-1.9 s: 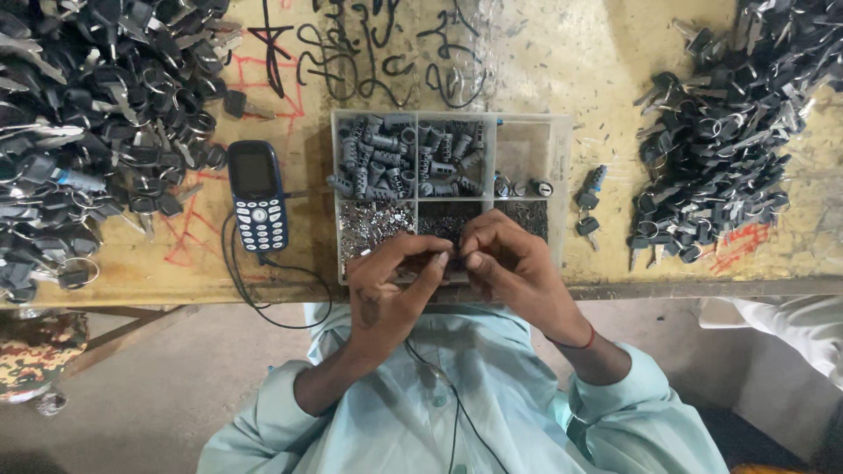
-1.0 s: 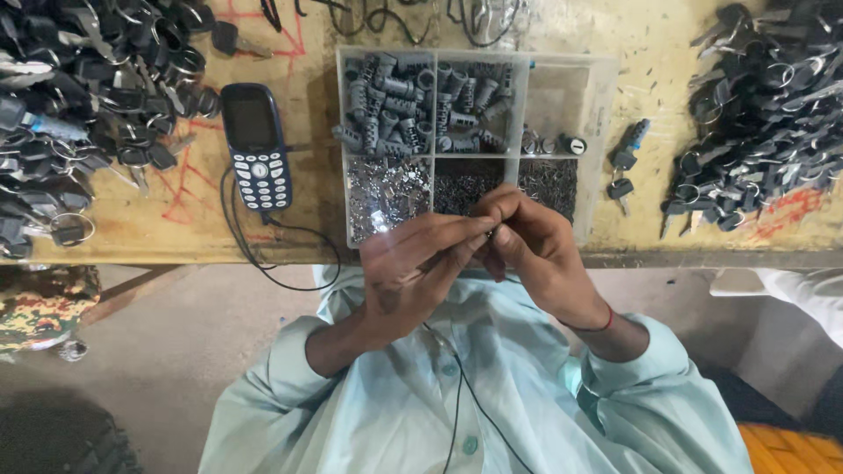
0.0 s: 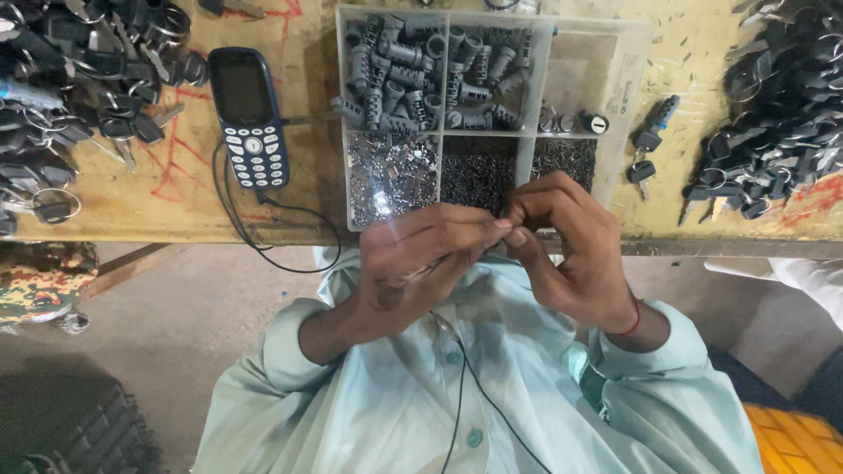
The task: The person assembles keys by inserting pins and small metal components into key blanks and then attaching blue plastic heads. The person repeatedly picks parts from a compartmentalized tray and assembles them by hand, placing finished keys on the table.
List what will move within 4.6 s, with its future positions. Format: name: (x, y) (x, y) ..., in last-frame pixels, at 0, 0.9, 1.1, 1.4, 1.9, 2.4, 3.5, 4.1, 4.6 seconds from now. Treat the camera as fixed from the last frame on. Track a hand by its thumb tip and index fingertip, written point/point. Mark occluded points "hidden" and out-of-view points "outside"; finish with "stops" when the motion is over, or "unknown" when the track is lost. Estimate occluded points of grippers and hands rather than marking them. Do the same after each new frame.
grey slotted lock cylinder: hidden hidden hidden hidden hidden hidden hidden (506, 191) (504, 213)
left hand: (480, 235)/(499, 217) (417, 218)/(416, 210) (418, 223)/(415, 215) (458, 227)/(457, 218) (471, 219)/(471, 208) (491, 222)/(497, 213) (472, 221)/(476, 218) (477, 225)/(484, 220) (490, 221)/(479, 220)
right hand: (511, 226)/(519, 214) (484, 243)/(446, 225) (483, 246)/(450, 229) (538, 187)/(529, 170) (570, 196)/(578, 185) (509, 229)/(525, 215) (501, 80)/(508, 47) (519, 200)/(516, 150) (535, 212)/(508, 193)

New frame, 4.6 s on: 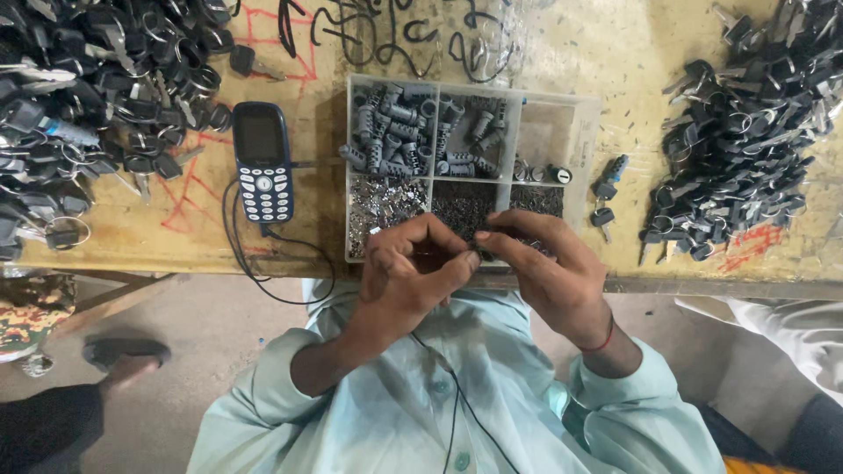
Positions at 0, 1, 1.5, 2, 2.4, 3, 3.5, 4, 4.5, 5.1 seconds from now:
grey slotted lock cylinder: (485, 253) (482, 280) (495, 283) (492, 269) (496, 274) (492, 273) (489, 321) (508, 315) (502, 318) (495, 322)
blue plastic cap: hidden hidden hidden (542, 250) (512, 272) (498, 273) (531, 235) (518, 315) (503, 249) (505, 315)
left hand: (473, 260)/(463, 260) (468, 290)/(472, 264) (492, 300)/(494, 276) (490, 280)/(491, 255) (477, 277)/(490, 253) (486, 284)/(490, 267) (480, 341)/(480, 318) (502, 329)/(497, 305) (471, 344)/(489, 330) (480, 322)/(477, 308)
right hand: (512, 254)/(488, 235) (519, 169)/(522, 157) (530, 169)/(533, 152) (554, 259)/(548, 232) (531, 279)/(529, 258) (508, 287)/(514, 267) (535, 235)/(536, 220) (524, 321)/(533, 301) (510, 250)/(519, 242) (519, 322)/(525, 305)

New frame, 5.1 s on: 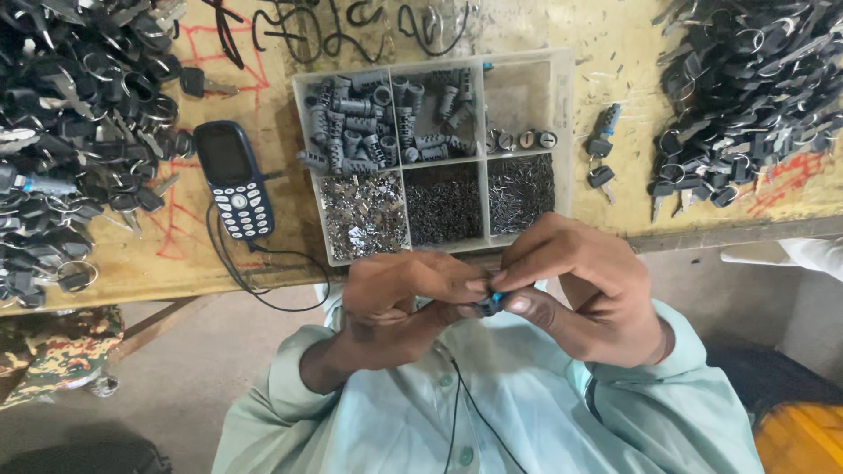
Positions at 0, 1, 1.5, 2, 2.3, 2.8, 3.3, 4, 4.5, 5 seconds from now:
pair of black keys on a ring with a blue-capped lock cylinder: (599, 151) (599, 151) (599, 151) (599, 151) (599, 151) (599, 151) (600, 153) (469, 224) hidden hidden
grey slotted lock cylinder: (486, 305) (484, 309) (479, 266) (492, 268) (493, 266) (488, 265) (483, 265) hidden hidden hidden
blue plastic cap: (497, 298) (495, 298) (515, 255) (510, 265) (505, 263) (498, 266) (490, 269) hidden hidden hidden
left hand: (473, 307)/(464, 294) (471, 305)/(460, 293) (468, 291)/(476, 275) (477, 287)/(483, 281) (481, 286)/(485, 278) (486, 298)/(504, 261) (493, 271)/(488, 248) (468, 258)/(468, 232) (408, 263)/(411, 247) (384, 241)/(377, 233)
right hand: (514, 303)/(515, 284) (510, 293)/(512, 276) (531, 263)/(516, 241) (531, 269)/(517, 252) (525, 264)/(524, 248) (494, 292)/(504, 253) (606, 187)/(632, 164) (482, 295)/(502, 239) (532, 135)/(622, 34) (475, 229)/(465, 210)

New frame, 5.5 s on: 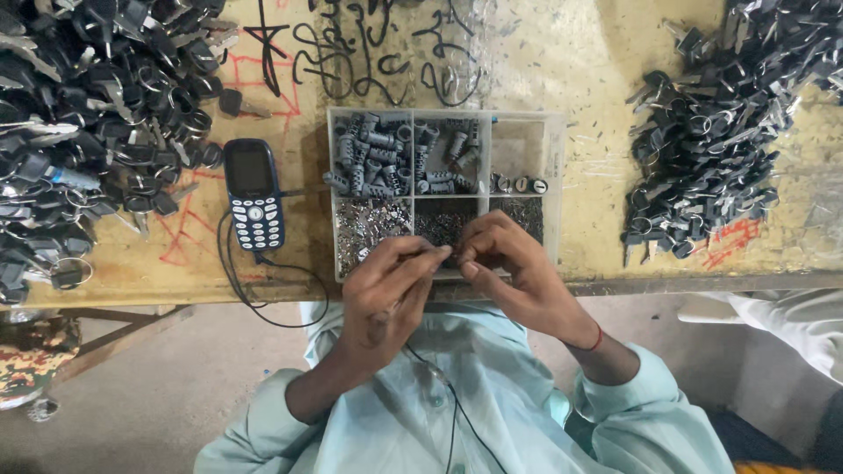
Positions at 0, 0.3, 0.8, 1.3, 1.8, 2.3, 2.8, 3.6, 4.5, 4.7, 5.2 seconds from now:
grey slotted lock cylinder: hidden hidden hidden hidden hidden hidden hidden hidden (503, 198) (479, 256) (480, 268)
left hand: (428, 269)/(439, 247) (454, 267)/(456, 252) (453, 283)/(467, 266) (457, 302)/(458, 288) (460, 289)/(460, 278) (464, 287)/(464, 279) (469, 279)/(477, 271) (462, 297)/(464, 285) (456, 280)/(460, 276) (455, 288)/(460, 282) (463, 278)/(457, 276)
right hand: (468, 270)/(467, 260) (478, 268)/(472, 262) (474, 281)/(476, 271) (475, 296)/(469, 259) (514, 257)/(520, 243) (530, 248)/(531, 236) (486, 287)/(493, 275) (478, 293)/(481, 286) (504, 209)/(511, 186) (493, 271)/(491, 238) (502, 260)/(482, 251)

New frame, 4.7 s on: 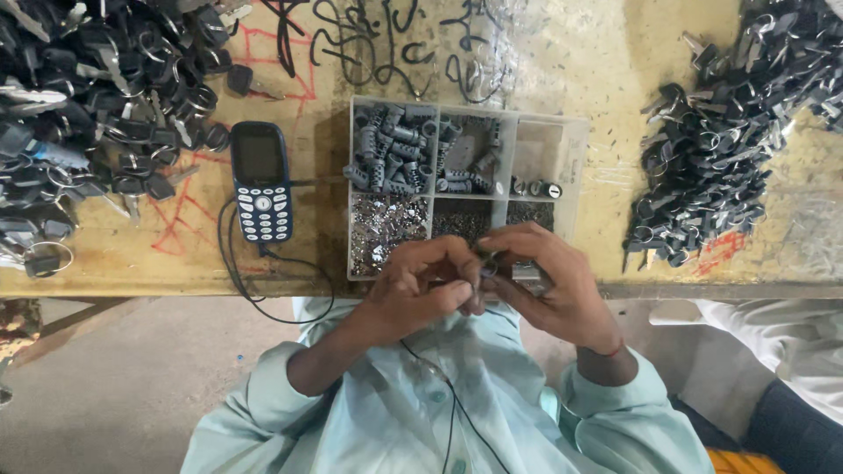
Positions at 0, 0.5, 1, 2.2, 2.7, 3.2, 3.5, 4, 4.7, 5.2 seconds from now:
grey slotted lock cylinder: (486, 257) (487, 269) hidden (487, 265) (487, 267) (486, 267) (479, 260) (469, 249) hidden hidden
blue plastic cap: hidden hidden hidden (504, 262) (514, 264) (493, 267) (488, 261) (480, 249) (484, 277) (490, 305)
pair of black keys on a ring: hidden hidden hidden hidden hidden hidden hidden hidden (541, 279) (582, 241)
left hand: (463, 289)/(468, 283) (471, 279)/(463, 276) (474, 274)/(469, 260) (465, 296)/(484, 274) (476, 289)/(483, 276) (472, 296)/(485, 280) (475, 297)/(495, 267) (470, 256)/(482, 236) (458, 285)/(487, 258) (477, 308)/(479, 289)
right hand: (498, 272)/(500, 239) (509, 262)/(492, 253) (496, 271)/(486, 250) (516, 276)/(506, 250) (522, 272)/(516, 251) (504, 272)/(499, 260) (488, 283)/(489, 254) (673, 115)/(682, 101) (528, 282)/(540, 253) (520, 319)/(486, 263)

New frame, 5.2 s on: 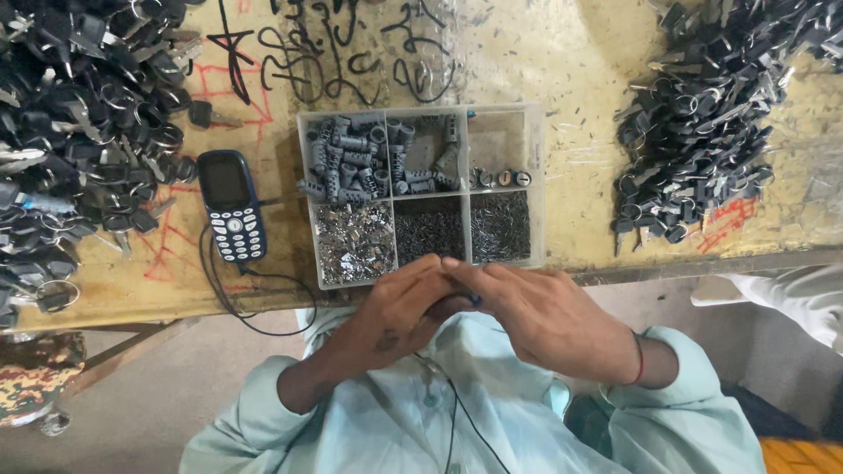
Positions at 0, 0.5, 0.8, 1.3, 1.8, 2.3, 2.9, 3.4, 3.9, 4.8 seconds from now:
blue plastic cap: (476, 300) (584, 156) stops
pair of black keys on a ring: (543, 226) (582, 183) stops
left hand: (462, 305)/(460, 285) (363, 266)/(362, 258) (364, 267)/(358, 262) (401, 262)/(404, 254) (429, 259)/(433, 243) (435, 274)/(440, 260) (441, 268)/(440, 257) (436, 268)/(439, 258) (454, 280)/(462, 275) (448, 293)/(451, 284)
right hand: (508, 312)/(463, 258) (532, 207)/(536, 179) (438, 253)/(439, 239) (444, 254)/(439, 239) (459, 258)/(457, 254) (458, 275)/(460, 257) (499, 250)/(502, 238) (513, 241)/(510, 228) (468, 300)/(479, 290) (471, 291)/(467, 281)

